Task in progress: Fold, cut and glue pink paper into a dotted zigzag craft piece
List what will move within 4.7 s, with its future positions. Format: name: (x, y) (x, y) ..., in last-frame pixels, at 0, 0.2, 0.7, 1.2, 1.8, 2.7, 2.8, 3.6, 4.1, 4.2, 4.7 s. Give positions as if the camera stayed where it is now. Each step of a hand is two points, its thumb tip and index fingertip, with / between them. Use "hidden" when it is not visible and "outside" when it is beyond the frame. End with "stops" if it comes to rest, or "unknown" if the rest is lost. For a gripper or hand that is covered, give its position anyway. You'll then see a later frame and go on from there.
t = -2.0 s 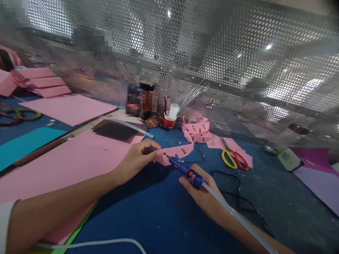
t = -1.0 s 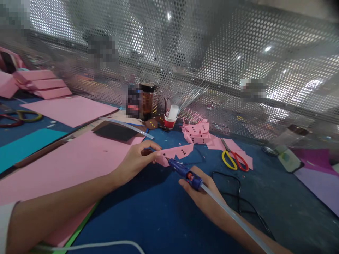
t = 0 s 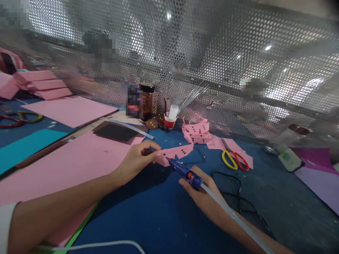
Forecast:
pink dotted zigzag paper piece: (174, 153) (174, 153) (174, 153) (174, 153) (174, 153) (170, 144) (166, 137) stops
left hand: (163, 152)/(161, 153) (163, 152)/(161, 153) (163, 152)/(161, 154) (163, 152)/(162, 154) (164, 152)/(162, 154) (158, 146)/(158, 146) (155, 142)/(154, 142) stops
right hand: (182, 179)/(191, 184) (183, 179)/(190, 183) (182, 179)/(190, 184) (183, 179)/(191, 183) (183, 180)/(191, 184) (184, 177)/(188, 181) (185, 177)/(188, 180) (188, 185)/(189, 185) stops

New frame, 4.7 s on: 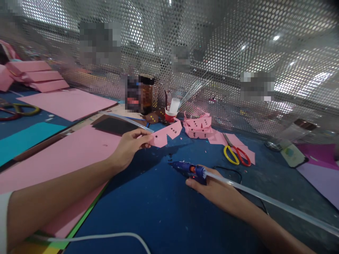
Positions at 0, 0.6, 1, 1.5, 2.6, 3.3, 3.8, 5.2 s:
pink dotted zigzag paper piece: (167, 133) (172, 142) (175, 147) (177, 149) (177, 149) (177, 149) (175, 146) (175, 147)
left hand: (155, 136)/(154, 138) (159, 142)/(158, 143) (163, 147)/(162, 148) (165, 148)/(163, 149) (166, 148)/(164, 149) (165, 148)/(163, 149) (163, 146)/(161, 147) (163, 146)/(161, 147)

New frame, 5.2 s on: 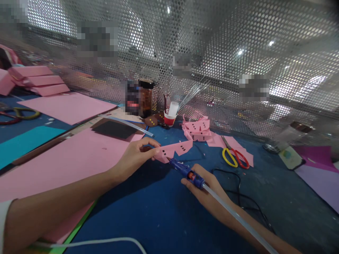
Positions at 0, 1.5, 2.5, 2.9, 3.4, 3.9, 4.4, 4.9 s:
pink dotted zigzag paper piece: (174, 150) (174, 149) (171, 145) (163, 130) (162, 132) stops
left hand: (162, 150)/(160, 150) (161, 149)/(160, 150) (159, 146)/(158, 147) (152, 136)/(150, 136) (152, 137)/(150, 138) stops
right hand: (184, 181)/(193, 183) (185, 180)/(194, 183) (185, 176)/(191, 181) (187, 175)/(189, 176) (188, 179)/(190, 180) (189, 180)/(193, 182) (187, 179)/(191, 180) (188, 177)/(191, 180)

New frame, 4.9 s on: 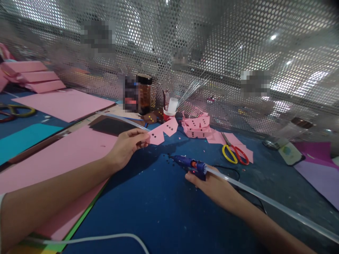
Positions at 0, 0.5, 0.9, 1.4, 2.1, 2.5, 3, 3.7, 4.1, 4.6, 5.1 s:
pink dotted zigzag paper piece: (163, 130) (170, 142) (172, 145) stops
left hand: (152, 135)/(150, 137) (158, 143)/(157, 144) (160, 145)/(159, 146) stops

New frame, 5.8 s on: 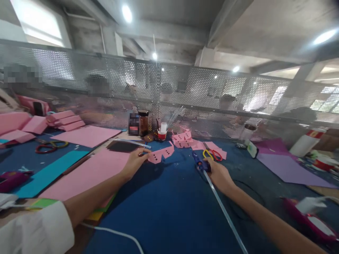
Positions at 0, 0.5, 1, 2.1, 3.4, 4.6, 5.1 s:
pink dotted zigzag paper piece: (161, 154) (162, 160) (162, 162) (161, 159) (179, 183) (186, 130) hidden
blue hot glue gun: (201, 164) (211, 166) (224, 159) (231, 167) (230, 167) (230, 167) hidden
left hand: (152, 153)/(152, 154) (154, 158)/(153, 158) (154, 160)/(153, 159) (151, 157)/(151, 157) (165, 175)/(168, 176) (158, 167)/(161, 167) (159, 169)/(161, 169)
right hand: (204, 168)/(202, 162) (216, 172)/(214, 164) (229, 166)/(231, 159) (237, 172)/(236, 167) (199, 180)/(197, 182) (197, 128)/(197, 127) unknown

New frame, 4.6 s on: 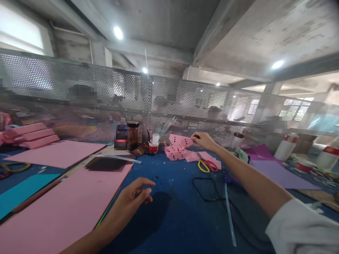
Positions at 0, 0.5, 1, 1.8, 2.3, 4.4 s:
pink dotted zigzag paper piece: (181, 141) hidden hidden (175, 147) stops
left hand: (151, 188)/(155, 186) (152, 190)/(155, 189) (149, 189)/(153, 191) (120, 195)/(124, 185) (105, 207)/(104, 189) unknown

